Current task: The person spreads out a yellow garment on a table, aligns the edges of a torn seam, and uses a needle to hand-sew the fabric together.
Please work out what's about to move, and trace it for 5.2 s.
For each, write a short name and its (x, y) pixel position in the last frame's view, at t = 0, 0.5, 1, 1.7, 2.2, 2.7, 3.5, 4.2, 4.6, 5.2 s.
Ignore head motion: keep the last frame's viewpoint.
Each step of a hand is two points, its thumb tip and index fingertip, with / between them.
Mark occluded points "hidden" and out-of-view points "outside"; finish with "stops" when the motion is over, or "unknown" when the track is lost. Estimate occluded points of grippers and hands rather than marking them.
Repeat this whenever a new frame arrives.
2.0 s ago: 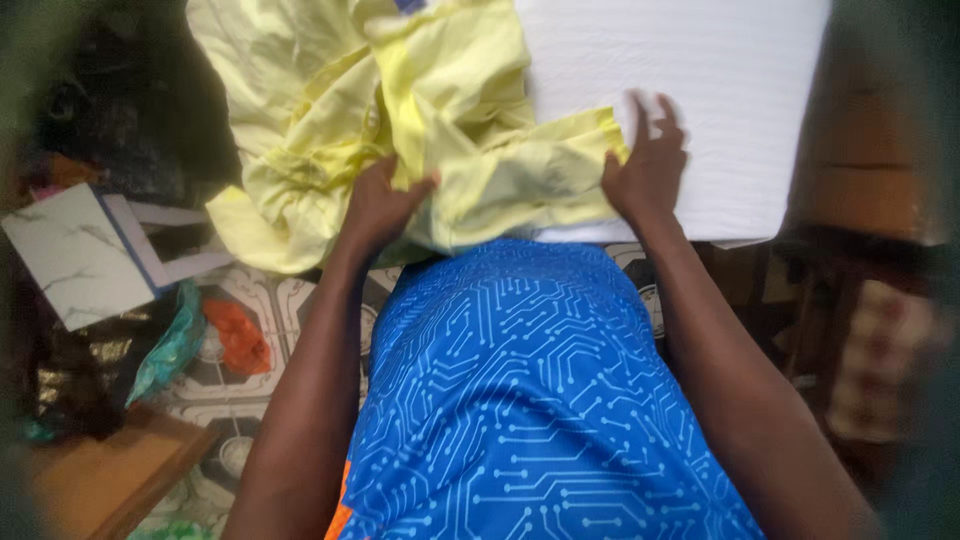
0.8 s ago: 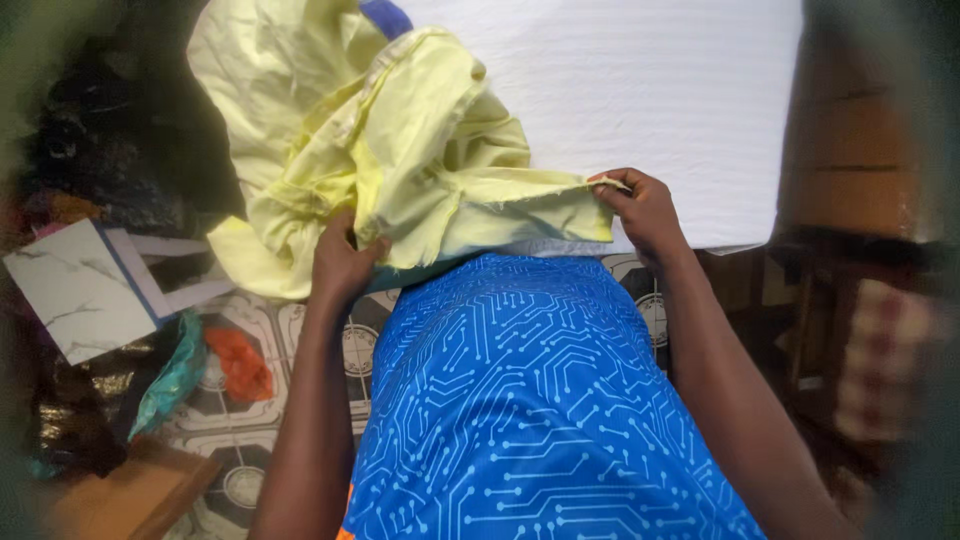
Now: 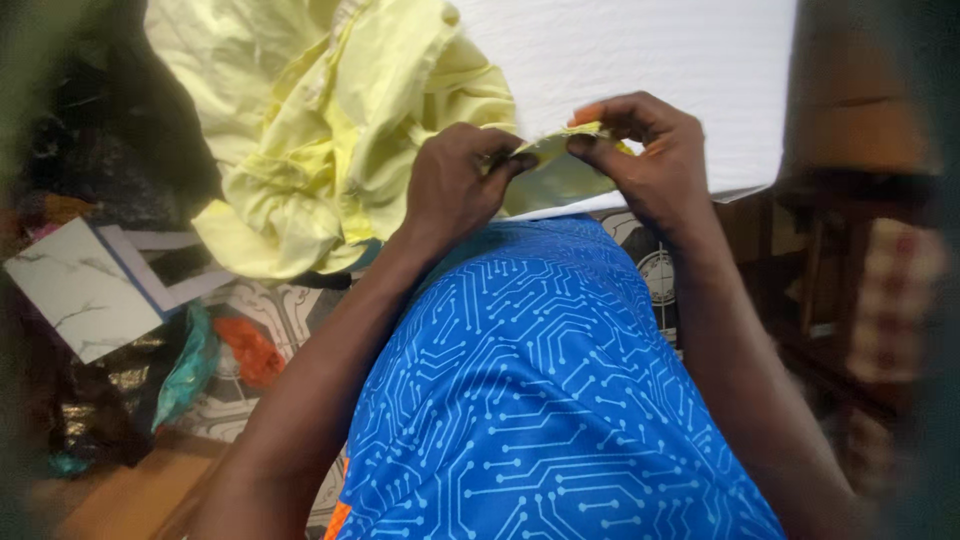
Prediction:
yellow garment: (360, 135) (363, 133) (361, 130) (339, 129) (354, 134) (354, 133) (350, 133) (352, 134) (366, 125) (372, 127)
left hand: (532, 163)/(522, 150) (526, 161)/(482, 172) (495, 147)/(495, 163) (523, 124)/(515, 143) (522, 134)/(519, 138) (491, 115)/(477, 149) (504, 128)/(493, 155) (487, 128)/(481, 157) (479, 168)/(455, 143) (442, 163)/(419, 165)
right hand: (574, 148)/(580, 123) (534, 152)/(535, 134) (569, 148)/(556, 134) (525, 159)/(535, 144) (555, 162)/(558, 156) (535, 200)/(547, 189) (522, 185)/(496, 187) (557, 141)/(564, 141) (603, 108)/(610, 113) (640, 97)/(644, 110)

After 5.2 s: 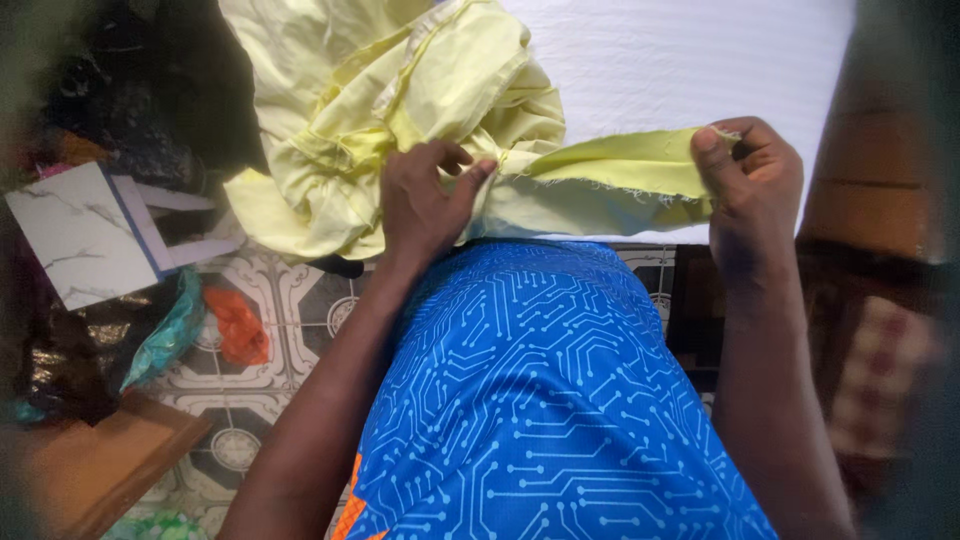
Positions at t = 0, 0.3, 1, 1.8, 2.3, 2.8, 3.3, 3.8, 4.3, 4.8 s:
yellow garment: (427, 120) (427, 120) (436, 120) (429, 119) (427, 115) (464, 92) (469, 121) (492, 127) (491, 141) (490, 143)
left hand: (488, 166)/(462, 164) (495, 163)/(482, 163) (459, 142)/(459, 148) (555, 169)/(543, 150) (547, 167)/(528, 161) (498, 158)/(484, 111) (480, 204)/(460, 151) (480, 221)/(461, 205) (439, 145)/(429, 114) (441, 137)/(423, 112)
right hand: (701, 132)/(698, 144) (692, 133)/(685, 144) (702, 130)/(687, 132) (702, 151)/(693, 111) (698, 134)/(686, 144) (830, 100)/(809, 120) (692, 125)/(709, 98) (689, 143)/(714, 130) (553, 170)/(564, 132) (540, 209)/(545, 121)

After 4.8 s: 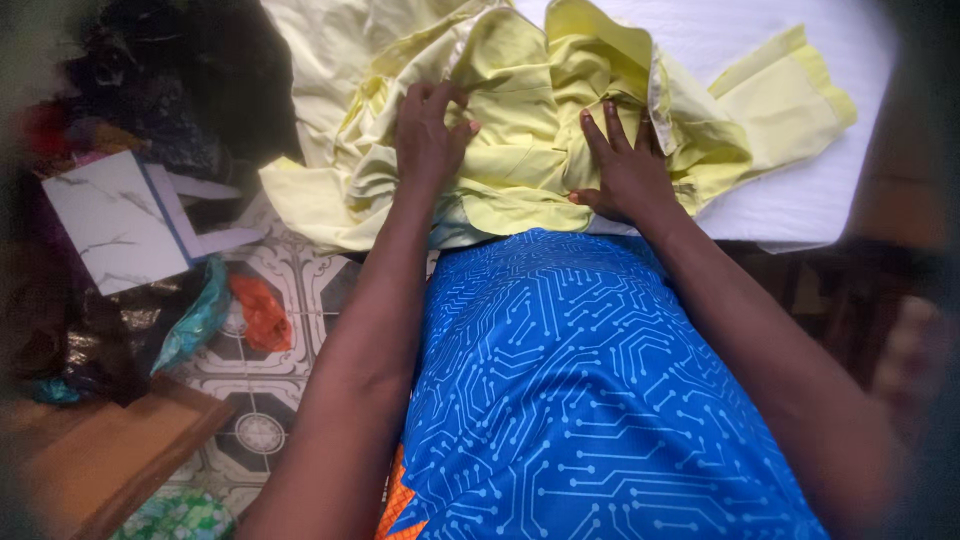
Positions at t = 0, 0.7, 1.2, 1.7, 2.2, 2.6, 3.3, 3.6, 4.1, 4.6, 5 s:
yellow garment: (525, 135) (520, 129) (511, 129) (523, 134) (524, 130) (527, 132) (530, 120) (537, 121) (536, 119) (555, 121) (533, 131)
left hand: (475, 128)/(459, 100) (414, 116)/(423, 127) (340, 254)/(343, 246) (371, 286)/(335, 262) (455, 168)/(425, 140) (442, 168)/(413, 151) (266, 71)/(260, 66) (425, 125)/(371, 135) (431, 154)/(413, 155) (386, 69)/(372, 94) (403, 204)/(333, 129)
right hand: (572, 203)/(582, 114) (573, 200)/(586, 109) (581, 198)/(599, 108) (578, 202)/(594, 112) (578, 206)/(593, 116) (580, 186)/(611, 100) (645, 151)/(735, 90) (633, 157)/(662, 121) (657, 201)/(668, 179) (762, 78)/(840, 39) (726, 157)/(728, 150)

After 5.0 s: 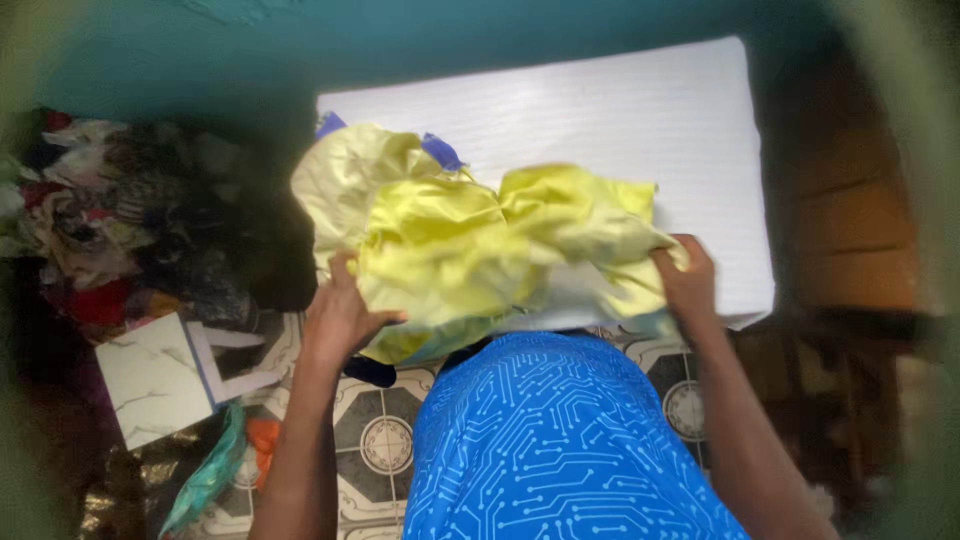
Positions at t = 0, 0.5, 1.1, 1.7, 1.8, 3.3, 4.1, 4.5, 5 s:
yellow garment: (495, 247) (496, 179) (487, 47) (493, 228) (483, 227) (449, 243) (462, 213) (461, 189) (457, 189)
left hand: (400, 311)/(346, 262) (321, 131)/(304, 129) (245, 197)/(239, 168) (422, 321)/(414, 321) (439, 306)/(435, 300) (476, 329)/(475, 323) (453, 353)/(418, 315) (442, 205)/(442, 172) (430, 196)/(424, 182)
right hand: (650, 250)/(652, 245) (828, 97)/(821, 78) (782, 214)/(773, 201) (602, 292)/(605, 282) (572, 284)/(575, 275) (506, 283)/(505, 289) (440, 282)/(435, 220) (448, 275)/(469, 207) (456, 259)/(480, 201)

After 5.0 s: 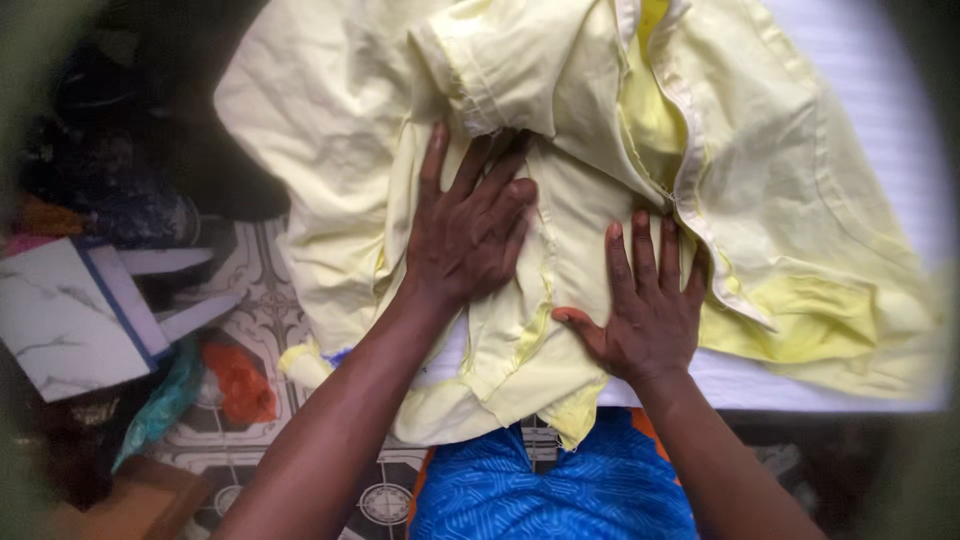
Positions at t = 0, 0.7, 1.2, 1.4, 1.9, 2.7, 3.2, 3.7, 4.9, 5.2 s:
yellow garment: (585, 195) (577, 181) (578, 215) (582, 227) (588, 233) (583, 222) (566, 216) (578, 225) (577, 237) (579, 228)
left hand: (536, 205)/(528, 173) (564, 232)/(522, 218) (521, 233)/(510, 234) (507, 241)/(501, 234) (552, 320)/(524, 274) (553, 318)/(521, 267) (550, 314)/(515, 265) (547, 317)/(513, 267) (549, 197)/(464, 152) (533, 194)/(461, 154)
right hand: (553, 305)/(616, 221) (549, 300)/(605, 223) (542, 309)/(602, 237) (548, 315)/(612, 241) (565, 310)/(610, 251) (547, 200)/(536, 183) (550, 218)/(552, 207) (626, 218)/(629, 207) (589, 239)/(601, 243) (591, 239)/(598, 244)

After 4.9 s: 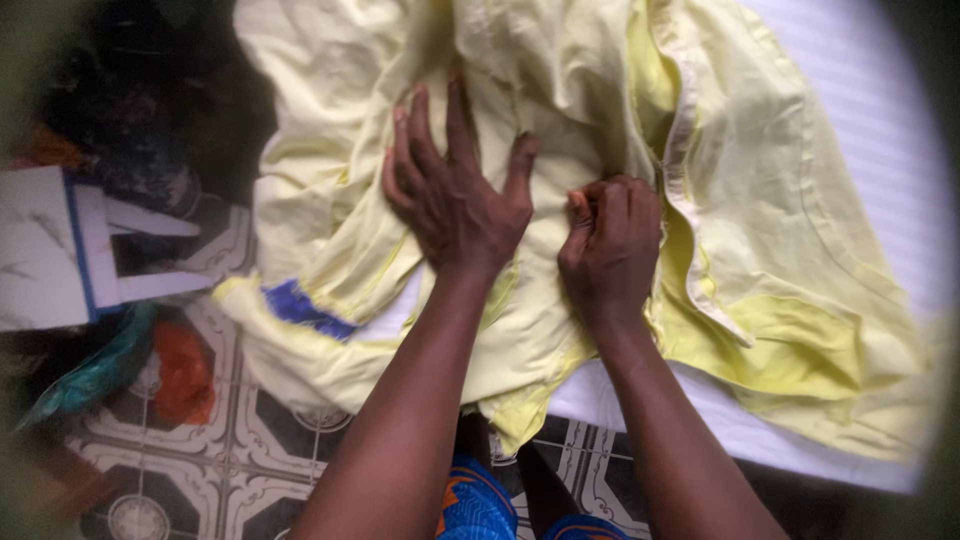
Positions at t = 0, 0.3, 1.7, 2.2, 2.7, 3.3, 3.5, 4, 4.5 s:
yellow garment: (562, 187) (565, 179) (570, 181) (570, 175) (576, 168) (570, 184) (575, 191) (591, 211) (598, 199)
left hand: (535, 141)/(450, 77) (520, 139)/(447, 84) (505, 138)/(462, 110) (492, 136)/(473, 122) (498, 136)/(472, 99) (511, 139)/(463, 105) (527, 147)/(462, 106) (513, 146)/(454, 106) (562, 165)/(452, 94)

